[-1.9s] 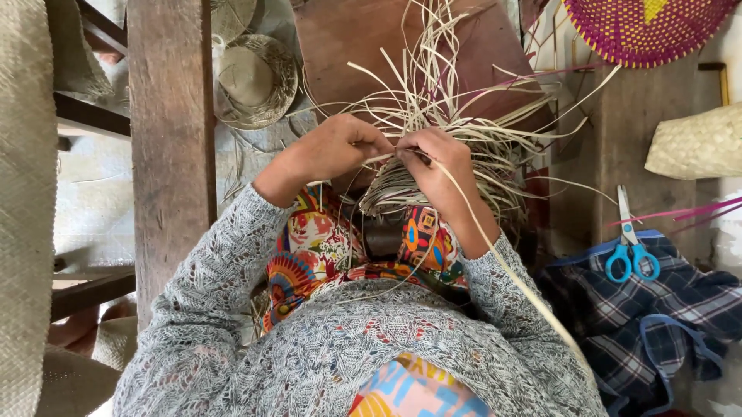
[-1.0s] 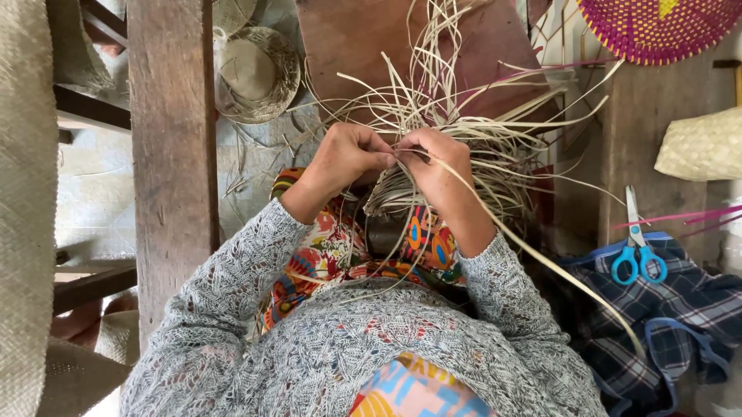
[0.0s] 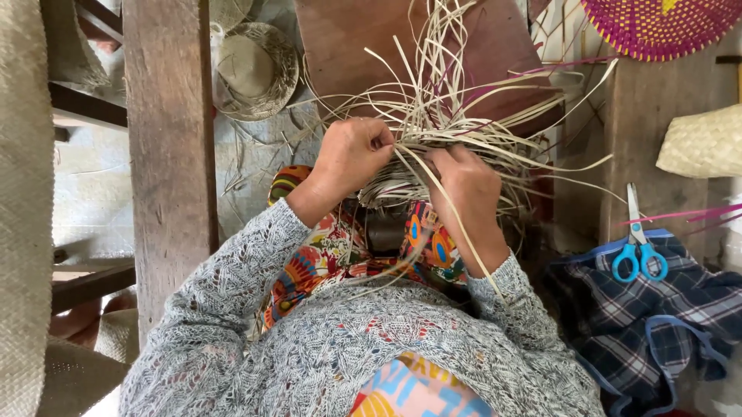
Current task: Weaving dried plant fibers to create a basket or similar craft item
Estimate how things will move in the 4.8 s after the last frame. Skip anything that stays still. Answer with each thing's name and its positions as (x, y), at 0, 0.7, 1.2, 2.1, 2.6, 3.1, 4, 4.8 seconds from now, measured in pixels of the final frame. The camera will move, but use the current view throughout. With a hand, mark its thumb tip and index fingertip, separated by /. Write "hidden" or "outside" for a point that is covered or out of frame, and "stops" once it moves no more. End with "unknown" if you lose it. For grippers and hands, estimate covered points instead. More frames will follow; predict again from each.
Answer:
left hand: (390, 151)/(389, 149) (405, 150)/(401, 146) (401, 146)/(399, 143) (403, 139)/(400, 138) (401, 132)/(407, 126) (405, 134)/(410, 126) (398, 138)/(395, 139) (402, 140)/(404, 142)
right hand: (427, 163)/(427, 161) (414, 162)/(410, 165) (451, 147)/(444, 152) (483, 139)/(471, 143) (415, 140)/(418, 103) (411, 115)/(410, 109) (429, 147)/(428, 144) (419, 139)/(414, 140)

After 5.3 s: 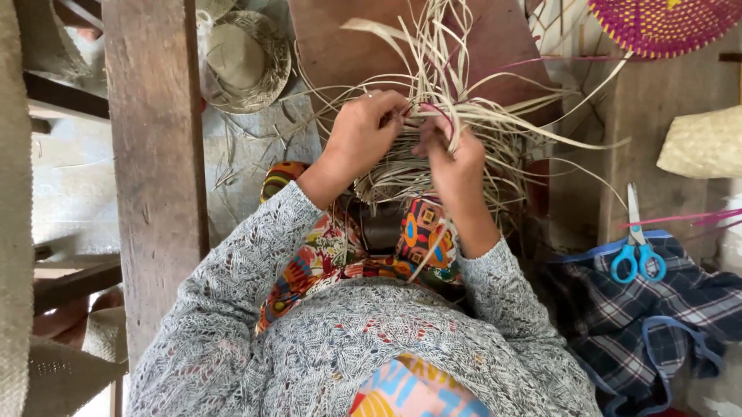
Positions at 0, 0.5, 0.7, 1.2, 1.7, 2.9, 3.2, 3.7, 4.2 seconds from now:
left hand: (404, 122)/(407, 114) (406, 128)/(400, 126) (403, 127)/(400, 123) (398, 121)/(370, 130) (402, 129)/(401, 118) (400, 182)/(392, 183) (385, 125)/(390, 126) (352, 116)/(358, 101) (394, 146)/(393, 143)
right hand: (427, 133)/(421, 114) (421, 98)/(429, 105) (415, 150)/(421, 153) (694, 158)/(587, 163) (427, 188)/(423, 172) (422, 133)/(415, 114) (409, 131)/(421, 123) (395, 125)/(415, 123) (427, 113)/(443, 106)

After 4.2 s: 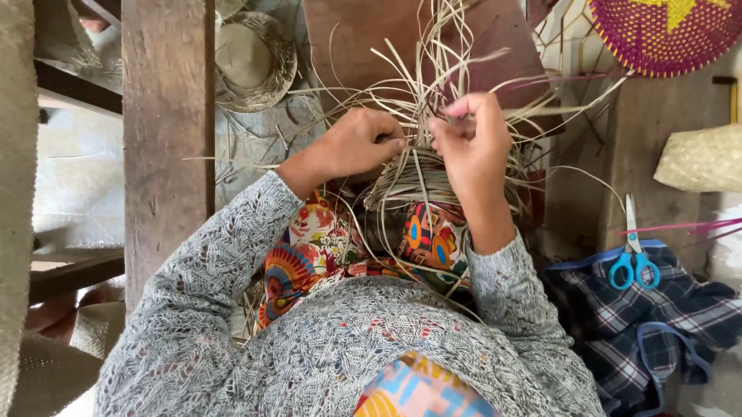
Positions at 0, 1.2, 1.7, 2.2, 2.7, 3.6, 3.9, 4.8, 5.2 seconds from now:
left hand: (404, 149)/(403, 146) (404, 169)/(404, 164) (399, 162)/(394, 161) (397, 160)/(401, 153) (391, 144)/(391, 142) (396, 139)/(397, 138) (393, 139)/(388, 134) (405, 134)/(402, 129) (408, 144)/(404, 143)
right hand: (439, 118)/(456, 111) (425, 159)/(422, 159) (419, 144)/(413, 143) (436, 168)/(431, 165) (512, 160)/(513, 157) (410, 124)/(406, 129) (403, 137)/(396, 128) (404, 114)/(405, 112) (408, 106)/(411, 103)

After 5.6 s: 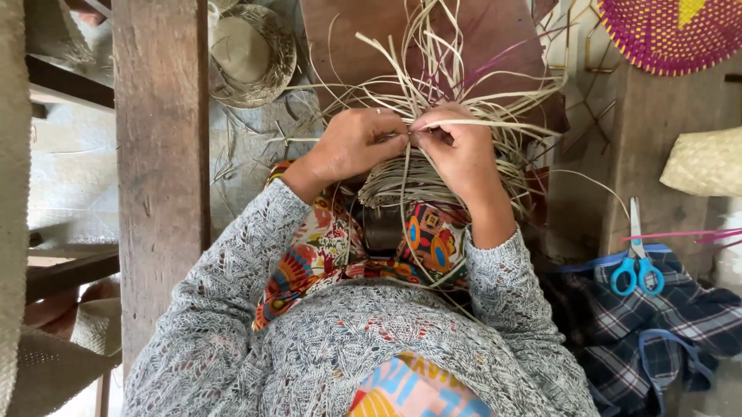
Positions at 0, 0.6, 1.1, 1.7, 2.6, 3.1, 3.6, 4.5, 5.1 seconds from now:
left hand: (407, 141)/(406, 141) (387, 144)/(381, 148) (392, 151)/(391, 144) (400, 138)/(400, 129) (398, 143)/(398, 137) (394, 143)/(395, 139) (397, 144)/(402, 137) (403, 141)/(403, 139) (402, 148)/(402, 141)
right hand: (418, 133)/(410, 123) (396, 140)/(392, 138) (403, 136)/(397, 134) (405, 133)/(404, 130) (398, 153)/(407, 146) (506, 162)/(505, 154) (400, 136)/(401, 132) (408, 164)/(409, 162) (434, 132)/(424, 128)

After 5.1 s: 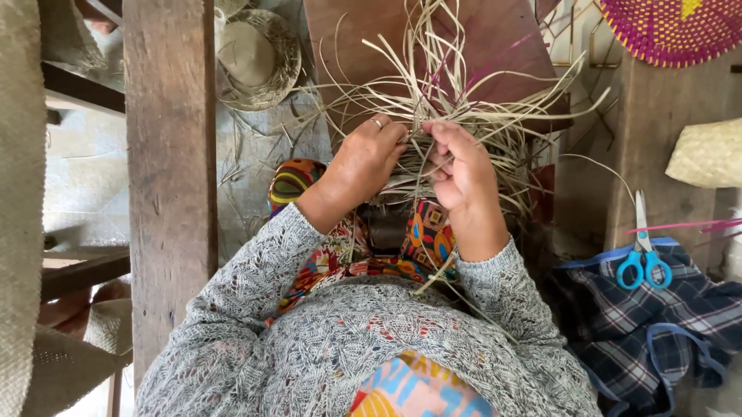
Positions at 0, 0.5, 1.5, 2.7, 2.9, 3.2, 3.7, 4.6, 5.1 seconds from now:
left hand: (405, 144)/(404, 137) (406, 131)/(402, 130) (406, 135)/(407, 133) (409, 125)/(415, 115) (408, 123)/(418, 113) (412, 128)/(416, 114) (414, 128)/(416, 122) (409, 133)/(406, 132) (406, 138)/(408, 124)
right hand: (436, 128)/(427, 123) (432, 130)/(441, 131) (406, 174)/(405, 169) (425, 127)/(419, 112) (426, 127)/(423, 105) (424, 112)/(421, 109) (464, 102)/(463, 109) (416, 157)/(414, 145) (412, 139)/(407, 129)

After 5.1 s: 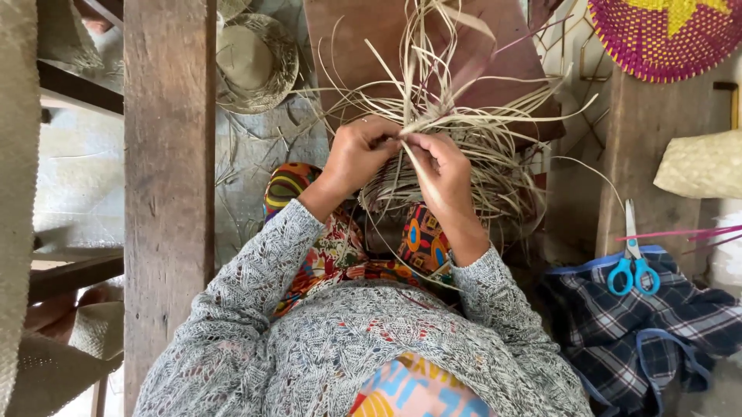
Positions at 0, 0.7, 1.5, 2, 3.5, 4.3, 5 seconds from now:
left hand: (407, 145)/(409, 132) (388, 133)/(371, 139) (385, 135)/(387, 134) (396, 123)/(388, 131) (376, 153)/(375, 149) (390, 123)/(389, 129) (393, 180)/(394, 173)
right hand: (413, 146)/(408, 137) (369, 183)/(361, 166) (416, 90)/(434, 67) (415, 148)/(408, 141) (470, 154)/(482, 144) (451, 220)/(406, 200) (492, 173)/(493, 167)

